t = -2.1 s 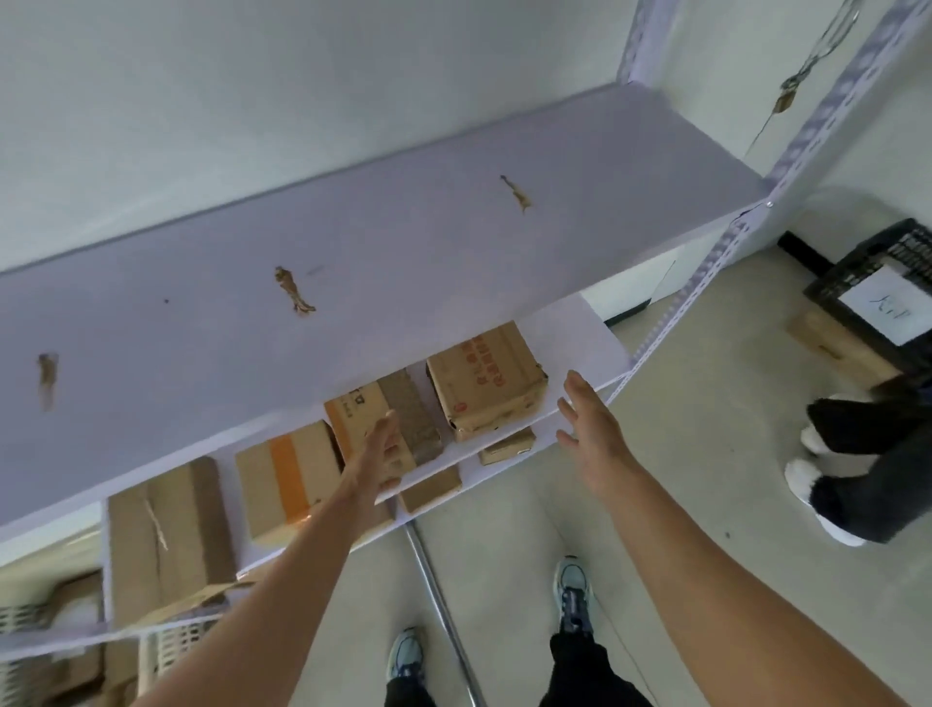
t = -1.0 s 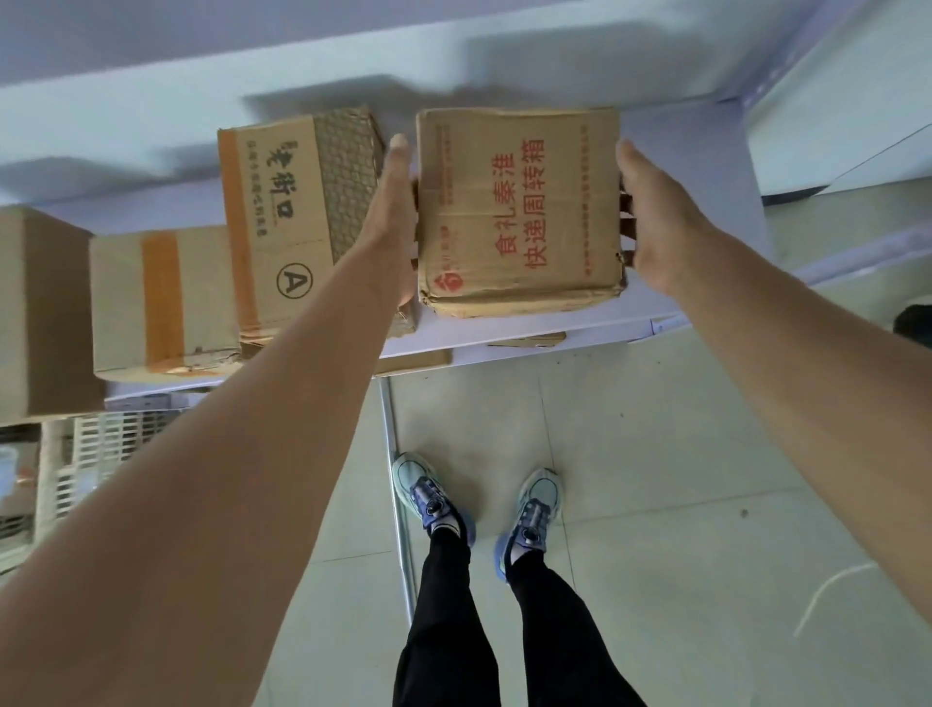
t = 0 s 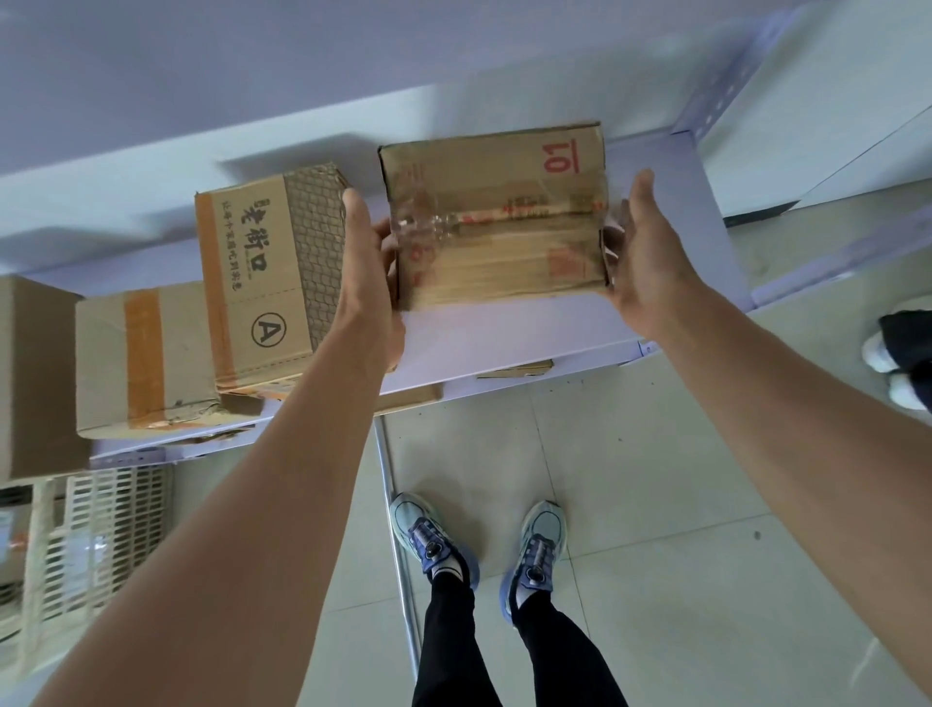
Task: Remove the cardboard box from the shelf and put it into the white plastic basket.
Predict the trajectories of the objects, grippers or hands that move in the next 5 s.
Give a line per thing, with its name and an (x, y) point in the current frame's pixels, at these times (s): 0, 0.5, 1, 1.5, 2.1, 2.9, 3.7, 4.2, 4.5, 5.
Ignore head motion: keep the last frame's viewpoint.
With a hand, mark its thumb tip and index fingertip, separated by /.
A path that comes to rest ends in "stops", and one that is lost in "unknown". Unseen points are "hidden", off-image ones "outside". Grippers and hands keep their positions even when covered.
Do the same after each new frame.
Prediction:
cardboard box with red print: (497, 216) (499, 262) (509, 242) (462, 324) outside outside outside outside outside outside
left hand: (351, 195)/(432, 224) (375, 277)/(438, 284) (366, 265)/(435, 244) (259, 381)/(350, 331) outside outside outside outside outside outside
right hand: (646, 177)/(581, 215) (623, 246)/(560, 263) (637, 257)/(572, 252) (624, 344)/(540, 329) outside outside outside outside outside outside/(14, 414)

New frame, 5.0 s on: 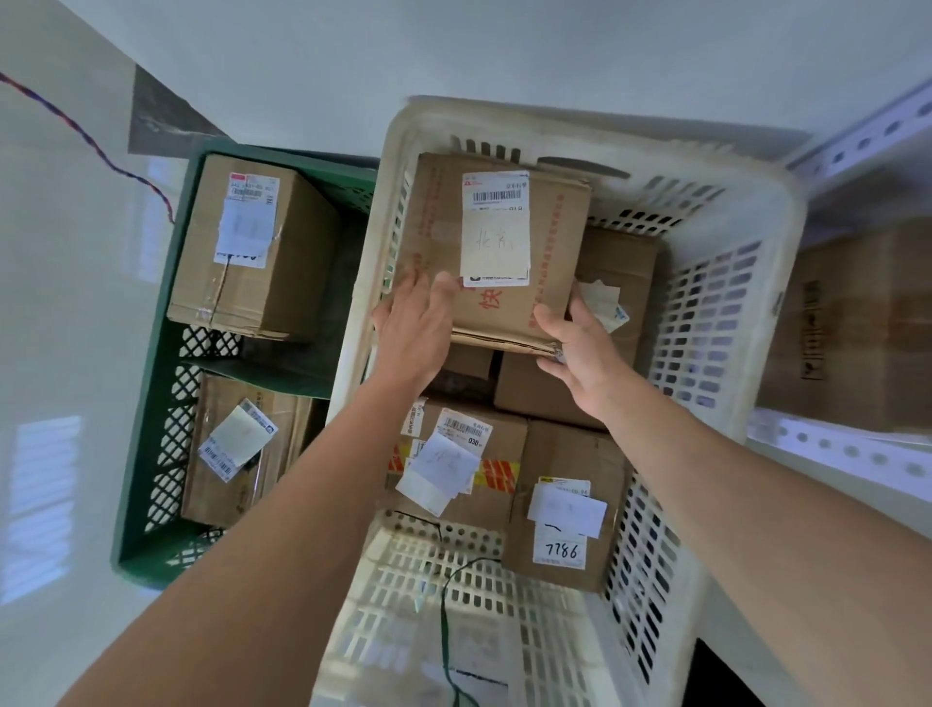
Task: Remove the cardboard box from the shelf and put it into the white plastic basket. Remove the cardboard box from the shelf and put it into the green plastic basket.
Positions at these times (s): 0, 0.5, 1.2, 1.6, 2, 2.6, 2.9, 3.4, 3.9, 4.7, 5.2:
left hand: (439, 274)/(458, 282) (338, 5)/(468, 114) unknown
right hand: (534, 308)/(557, 276) outside/(872, 47) unknown

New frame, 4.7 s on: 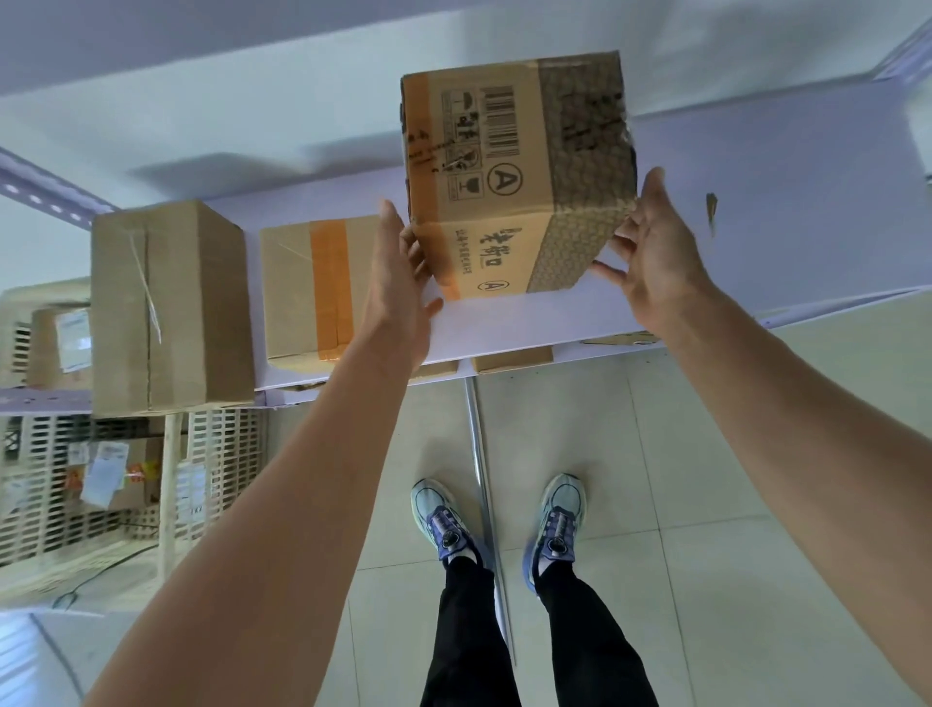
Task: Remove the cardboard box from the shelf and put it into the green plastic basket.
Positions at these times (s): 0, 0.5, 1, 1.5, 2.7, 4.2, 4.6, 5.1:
cardboard box with dark patterned band: (518, 172) (525, 235) (531, 250) (527, 324) outside outside outside outside
left hand: (389, 209)/(452, 220) (385, 211)/(453, 232) (398, 250)/(467, 234) (297, 365)/(402, 313) outside outside outside outside
right hand: (653, 171)/(588, 195) (646, 188)/(578, 224) (644, 230)/(582, 236) (694, 298)/(588, 292) outside outside outside outside

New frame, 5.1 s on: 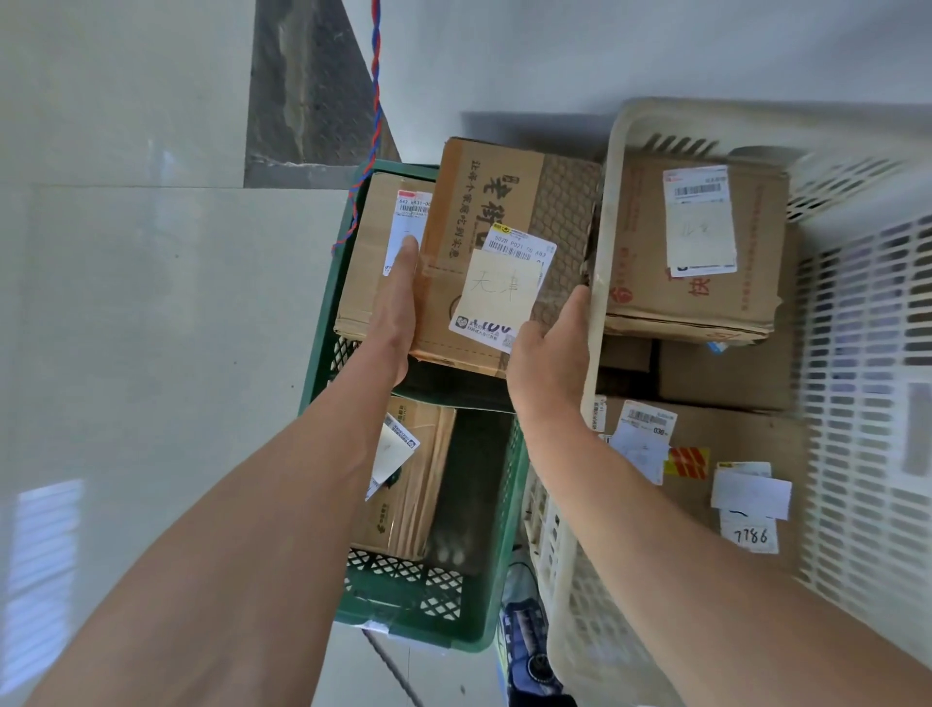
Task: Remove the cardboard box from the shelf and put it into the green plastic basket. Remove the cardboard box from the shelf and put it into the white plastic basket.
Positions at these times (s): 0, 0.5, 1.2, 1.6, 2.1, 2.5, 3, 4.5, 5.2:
right hand: (537, 326)/(586, 280) (555, 351)/(578, 306) unknown

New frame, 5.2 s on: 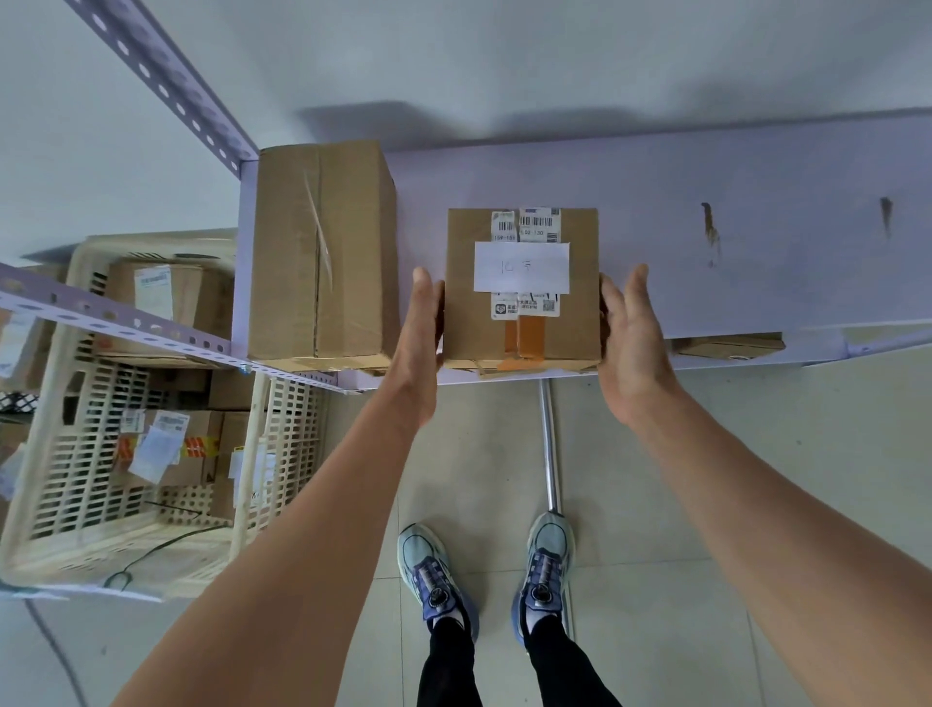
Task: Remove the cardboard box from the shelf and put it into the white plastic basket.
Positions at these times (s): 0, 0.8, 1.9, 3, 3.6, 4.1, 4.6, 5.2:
small cardboard box with orange tape: (521, 287) (480, 305) (18, 563) (138, 402) stops
left hand: (422, 266)/(482, 269) (287, 347)/(337, 310) outside (65, 416)/(102, 421) outside outside unknown
right hand: (639, 266)/(585, 263) (638, 327)/(568, 282) outside/(81, 528) (142, 401)/(162, 405) (55, 392)/(115, 381) outside unknown

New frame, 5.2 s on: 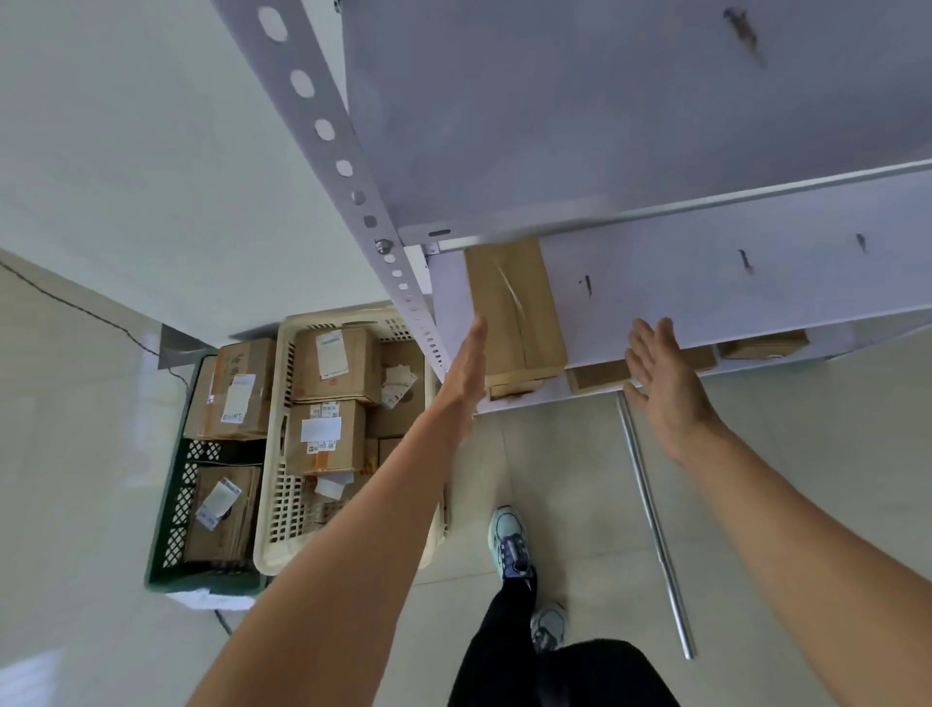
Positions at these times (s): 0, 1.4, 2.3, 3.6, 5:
long plain cardboard box with clear tape: (514, 312) (532, 258) (532, 320) (459, 505) (413, 369)
left hand: (480, 316)/(479, 328) (469, 272)/(488, 271) (482, 322)/(520, 320) (399, 543)/(416, 523) (372, 399)/(373, 401)
right hand: (660, 321)/(635, 321) (601, 268)/(573, 276) (607, 311)/(571, 309) (495, 526)/(484, 504) (411, 404)/(421, 397)

